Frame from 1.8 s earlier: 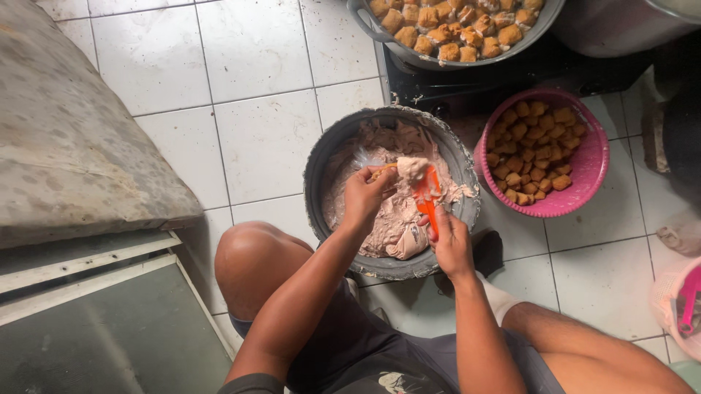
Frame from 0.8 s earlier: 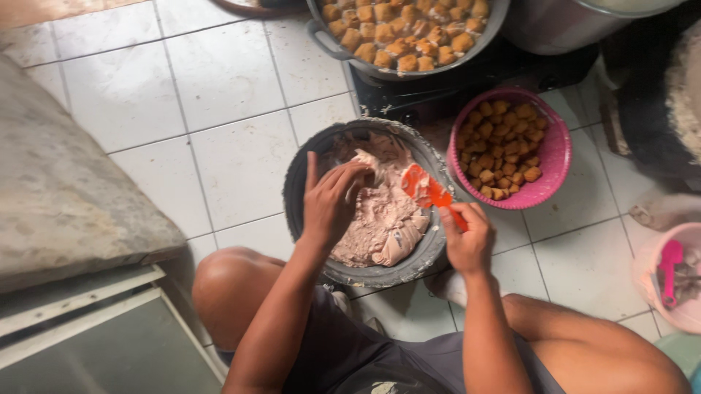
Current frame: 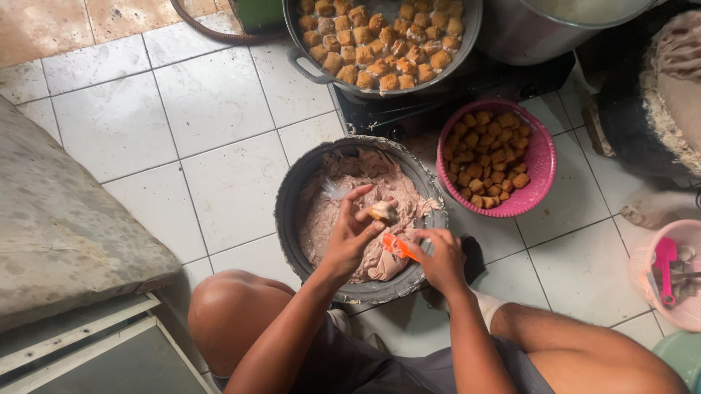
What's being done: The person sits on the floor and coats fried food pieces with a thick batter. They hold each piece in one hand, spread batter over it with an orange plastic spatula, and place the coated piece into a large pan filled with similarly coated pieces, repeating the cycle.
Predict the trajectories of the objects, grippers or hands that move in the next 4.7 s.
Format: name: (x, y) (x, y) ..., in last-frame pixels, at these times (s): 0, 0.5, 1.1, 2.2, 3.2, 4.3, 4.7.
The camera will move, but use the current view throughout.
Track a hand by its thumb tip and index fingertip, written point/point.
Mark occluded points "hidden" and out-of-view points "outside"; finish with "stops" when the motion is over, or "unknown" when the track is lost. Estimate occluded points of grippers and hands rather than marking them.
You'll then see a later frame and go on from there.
orange plastic spatula: (404, 248) (415, 254) (415, 254) (415, 254) (410, 243) (414, 196) (403, 212)
fried tofu piece: (381, 211) (426, 177) (562, 17) hidden hidden hidden hidden
fried tofu piece: hidden hidden hidden (406, 195) (353, 197) (383, 216) (357, 195)
left hand: (383, 225)/(371, 188) (392, 221)/(383, 186) (397, 229)/(394, 208) (395, 225)/(373, 182) (352, 198)/(353, 189) (385, 215)/(385, 219) (356, 200)/(351, 206)
right hand: (406, 247)/(416, 233) (423, 182)/(431, 171) outside/(576, 16) (412, 193)/(409, 192) (411, 246)/(410, 249) (402, 215)/(398, 215) (414, 224)/(391, 243)

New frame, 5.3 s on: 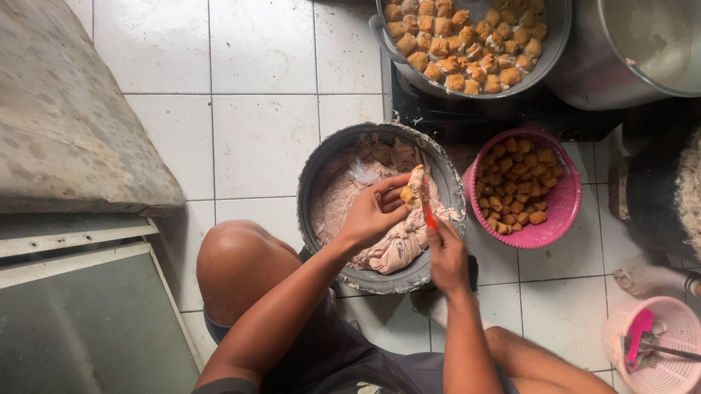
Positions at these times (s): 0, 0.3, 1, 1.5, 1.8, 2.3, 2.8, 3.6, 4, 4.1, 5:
orange plastic spatula: (428, 212) (456, 216) (421, 216) (413, 250) (426, 259) (426, 259) (426, 259) (426, 259) (426, 259) (426, 259) (442, 222)
fried tofu piece: (410, 193) (415, 193) (386, 182) (412, 206) (418, 207) (560, 99) hidden hidden hidden hidden hidden
fried tofu piece: hidden hidden hidden hidden hidden hidden hidden hidden (465, 189) (434, 200) (384, 182)
left hand: (410, 206)/(414, 174) (414, 212)/(417, 179) (393, 191)/(397, 175) (416, 218)/(417, 200) (422, 221)/(423, 208) (422, 210)/(405, 168) (436, 222)/(436, 197) (414, 206)/(417, 190) (417, 202)/(426, 195) (418, 199)/(429, 205) (384, 179)/(391, 171)
right hand: (430, 227)/(426, 214) (461, 229)/(465, 212) (430, 236)/(429, 220) (416, 243)/(421, 228) (429, 218)/(430, 206) (568, 103)/(563, 113) (601, 92)/(594, 99) (470, 210)/(476, 205) (466, 196)/(469, 186) (440, 210)/(444, 203) (438, 230)/(443, 236)

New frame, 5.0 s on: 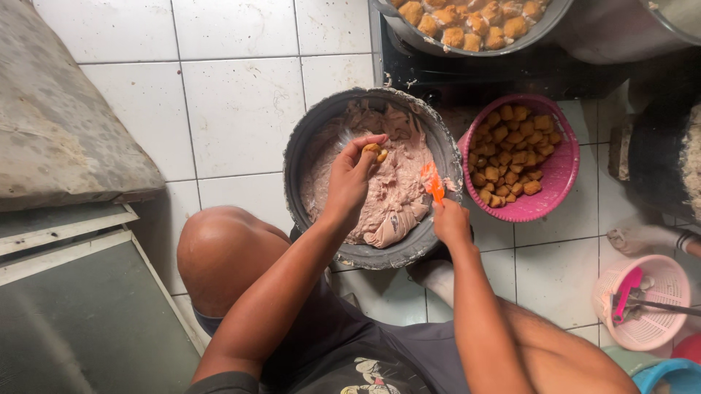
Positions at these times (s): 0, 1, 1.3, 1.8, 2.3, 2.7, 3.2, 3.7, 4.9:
orange plastic spatula: (437, 190) (433, 170) (446, 171) (451, 172) (426, 184) (441, 187) (431, 175) (417, 209) (429, 209)
fried tofu piece: (375, 152) (405, 185) (401, 182) (384, 162) (405, 155) (403, 155) (401, 145) (425, 174) hidden
left hand: (375, 149)/(383, 140) (407, 189)/(399, 180) (398, 176)/(396, 171) (389, 163)/(386, 160) (399, 172)/(398, 145) (408, 172)/(407, 138) (400, 158)/(401, 135) (426, 183)/(424, 161) (415, 200)/(415, 182)
right hand: (433, 199)/(439, 204) (407, 189)/(407, 190) (415, 198)/(424, 191) (436, 193)/(424, 204) (429, 194)/(427, 176) (449, 199)/(453, 180) (435, 199)/(435, 187) (417, 202)/(419, 182) (581, 89)/(580, 94)

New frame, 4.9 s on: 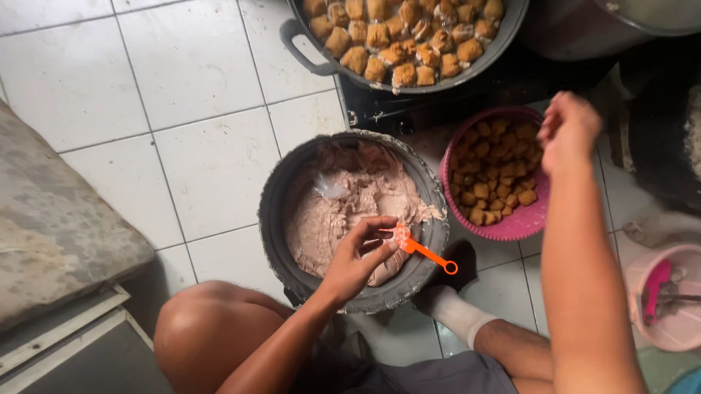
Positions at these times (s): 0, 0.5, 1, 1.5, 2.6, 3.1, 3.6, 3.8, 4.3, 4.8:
orange plastic spatula: (418, 247) (418, 247) (418, 247) (411, 239) (425, 210) (405, 230) (408, 226) (410, 231) (404, 241) (408, 244)
fried tofu piece: hidden (485, 198) (372, 217) (334, 205) (391, 238) (349, 202) (373, 208) (369, 208) (349, 211) (362, 232)
left hand: (392, 248)/(392, 226) (386, 242)/(386, 223) (380, 218)/(378, 205) (335, 204)/(336, 183) (388, 227)/(392, 228) (352, 201)/(353, 201) (369, 232)/(347, 173) (371, 228)/(343, 172) (347, 223)/(334, 184) (364, 245)/(345, 193)
right hand: (560, 93)/(559, 99) (470, 197)/(478, 181) (380, 242)/(386, 221) (422, 253)/(424, 247) (405, 229)/(408, 231) (418, 235)/(403, 256) (416, 239)/(415, 219) (421, 244)/(422, 226) (417, 251)/(418, 236) (419, 252)/(420, 239)

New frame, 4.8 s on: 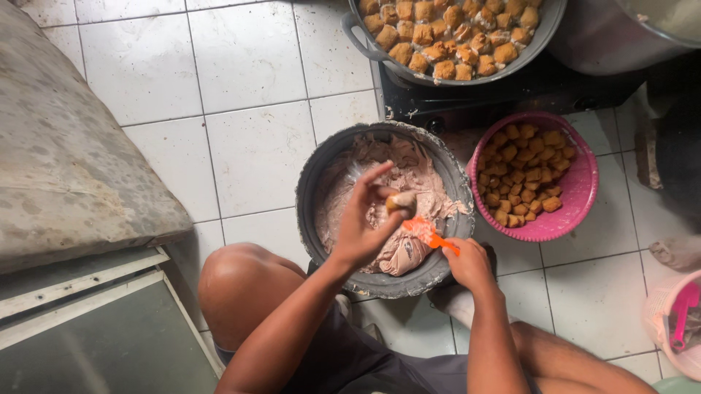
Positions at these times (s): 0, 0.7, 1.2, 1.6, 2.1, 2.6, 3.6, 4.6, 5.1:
orange plastic spatula: (433, 238) (439, 244) (439, 244) (439, 244) (439, 244) (430, 239) (426, 229) (464, 212) (463, 212)
fried tofu piece: (401, 202) (543, 120) hidden hidden hidden hidden hidden hidden hidden
fried tofu piece: hidden hidden hidden hidden (494, 190) (391, 199) (375, 193) (425, 193) (402, 187)
left hand: (402, 215)/(388, 166) (424, 223)/(414, 185) (432, 225)/(424, 196) (426, 227)/(420, 197) (425, 211)/(420, 187) (392, 202)/(399, 189) (380, 193)/(378, 182) (415, 213)/(420, 180) (401, 200)/(399, 166)
right hand: (443, 246)/(445, 234) (545, 129)/(539, 137) (665, 25)/(635, 39) (483, 209)/(492, 197) (496, 189)/(504, 184) (435, 223)/(439, 218) (428, 224)/(416, 226) (473, 224)/(477, 204) (469, 224)/(474, 206)

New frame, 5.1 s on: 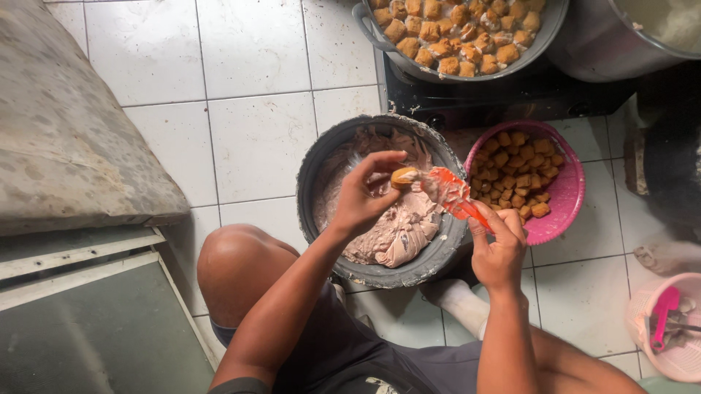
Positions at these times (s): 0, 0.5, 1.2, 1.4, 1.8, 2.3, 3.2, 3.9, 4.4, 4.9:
orange plastic spatula: (461, 205) (428, 236) (438, 250) (438, 250) (438, 250) (438, 250) (427, 246) (374, 248) (408, 208) (437, 196)
fried tofu piece: (404, 177) (400, 187) (507, 149) (595, 93) hidden hidden hidden hidden hidden hidden
fried tofu piece: hidden hidden hidden hidden hidden hidden (372, 189) (360, 186) (384, 178) (402, 175)
left hand: (403, 190)/(403, 157) (405, 206)/(396, 148) (430, 223)/(423, 187) (425, 245)/(425, 216) (394, 280)/(398, 241) (415, 263)/(416, 227) (375, 186)/(372, 188) (362, 177)/(360, 183) (382, 181)/(381, 181) (393, 192)/(397, 163)
right hand: (467, 217)/(473, 200) (434, 243)/(435, 233) (508, 162)/(514, 158) (598, 95)/(591, 98) (630, 71)/(626, 74) (471, 192)/(474, 185) (429, 249)/(434, 235) (373, 243)/(367, 256) (409, 217)/(392, 216) (441, 210)/(446, 184)

